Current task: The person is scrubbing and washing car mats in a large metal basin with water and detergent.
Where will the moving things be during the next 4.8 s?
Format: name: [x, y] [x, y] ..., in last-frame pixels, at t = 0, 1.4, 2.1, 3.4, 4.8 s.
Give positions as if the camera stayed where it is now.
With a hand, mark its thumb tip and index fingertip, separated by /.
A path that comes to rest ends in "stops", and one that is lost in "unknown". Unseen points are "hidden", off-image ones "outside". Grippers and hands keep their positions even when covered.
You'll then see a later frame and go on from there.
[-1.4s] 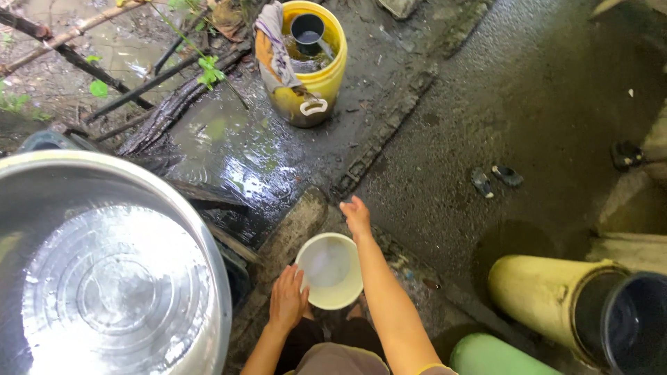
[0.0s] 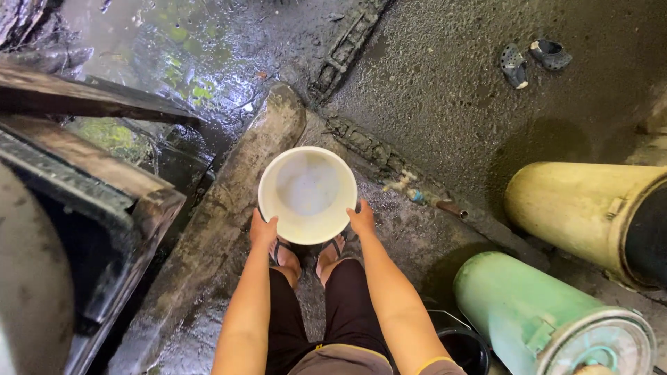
white plastic bucket: [307, 195] [255, 272] hidden hidden hidden
left hand: [276, 216]/[255, 205] [195, 313]/[193, 291] outside outside outside
right hand: [347, 208]/[364, 197] [358, 186]/[356, 195] unknown

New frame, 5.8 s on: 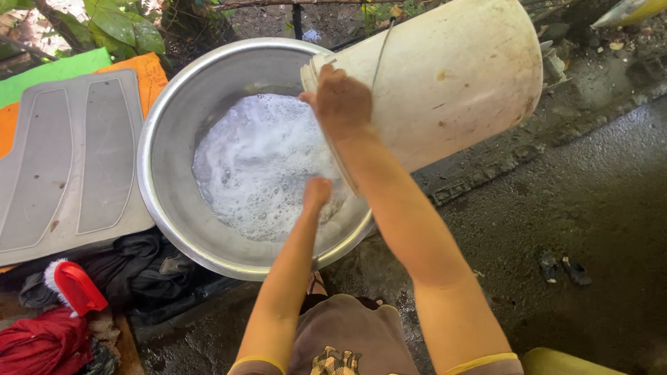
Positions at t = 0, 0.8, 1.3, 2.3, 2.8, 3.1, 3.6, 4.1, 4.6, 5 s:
white plastic bucket: [429, 89] [443, 143] [429, 210] [388, 262] [400, 254] [402, 256] [394, 248] stops
left hand: [328, 179]/[325, 181] [329, 170]/[319, 164] [364, 206]/[357, 190] [368, 261]/[364, 257] [381, 255]/[374, 246] [384, 260]/[376, 252] [398, 262]/[390, 238] [364, 259]/[357, 239] [281, 226]/[272, 206] [223, 205]/[206, 185]
right hand: [301, 99]/[333, 82] [521, 156]/[531, 150] [495, 244]/[498, 243] [416, 296]/[424, 296] [411, 290]/[421, 288] [414, 268]/[423, 263] [411, 268]/[421, 261] [400, 279]/[405, 269] [339, 241]/[344, 230] [328, 208]/[334, 199]

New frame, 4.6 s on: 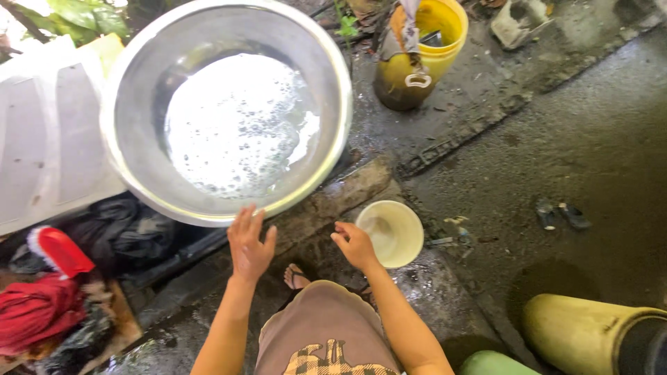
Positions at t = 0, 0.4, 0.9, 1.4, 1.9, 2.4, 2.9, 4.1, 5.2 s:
gray rubber car mat: [47, 146] [47, 146] [47, 146] [47, 146] [47, 146] [47, 146] [47, 146] outside hidden
left hand: [274, 229]/[263, 210] [217, 216]/[198, 199] [235, 211]/[214, 201] [165, 245]/[142, 249] [68, 269]/[45, 280] outside/[4, 252] outside outside unknown
right hand: [334, 236]/[337, 224] [317, 206]/[322, 196] [324, 175]/[327, 158] [326, 181]/[320, 159] [282, 208]/[273, 188] [245, 221]/[244, 199] [238, 226]/[244, 205] [234, 222]/[241, 203] [257, 198]/[259, 182]

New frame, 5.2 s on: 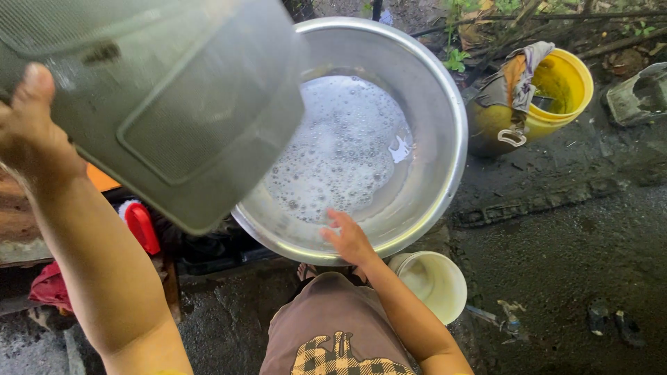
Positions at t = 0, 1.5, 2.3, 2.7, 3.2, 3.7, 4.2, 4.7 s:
right hand: [323, 233]/[327, 216] [393, 223]/[404, 208] [477, 364]/[500, 363] outside outside outside outside outside

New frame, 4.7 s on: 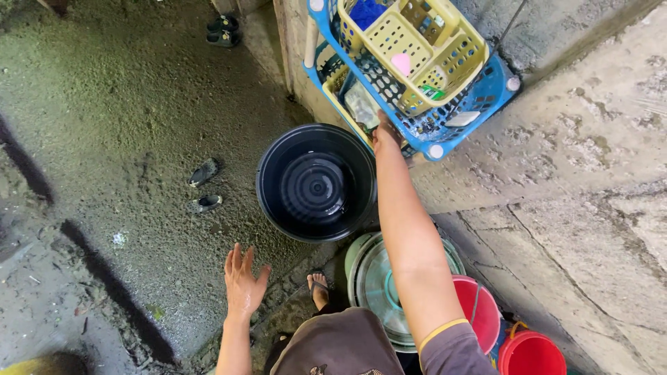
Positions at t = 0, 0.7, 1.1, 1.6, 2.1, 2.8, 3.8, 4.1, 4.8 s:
green and white detergent sachet: [362, 105] [326, 116] [228, 233] outside outside outside outside outside outside
left hand: [267, 267]/[250, 246] [269, 259]/[250, 238] [259, 254]/[219, 237] [186, 371]/[171, 366] outside outside outside outside outside
right hand: [379, 111]/[384, 114] [340, 123]/[333, 120] [267, 218]/[256, 217] [200, 322]/[199, 338] outside outside outside outside outside

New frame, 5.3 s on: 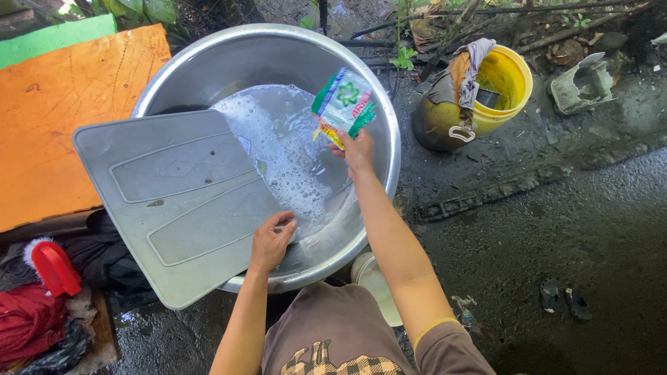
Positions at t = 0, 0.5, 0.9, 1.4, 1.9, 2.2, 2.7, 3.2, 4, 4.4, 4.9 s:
green and white detergent sachet: [344, 105] [337, 116] [341, 115] [343, 111] [349, 108] [347, 115] [308, 153] [346, 213] outside outside outside
left hand: [295, 224]/[293, 214] [269, 182]/[267, 178] [271, 174]/[269, 174] [276, 176]/[274, 176] [276, 180]/[273, 180] [274, 183]/[270, 181] [258, 198]/[253, 185] [326, 235]/[328, 219] outside outside outside
right hand: [341, 130]/[342, 127] [340, 136]/[342, 133] [339, 137]/[340, 133] [343, 132]/[344, 130] [342, 129]/[343, 126] [341, 135]/[341, 131] [313, 170]/[305, 164] [344, 233]/[346, 215] outside outside outside

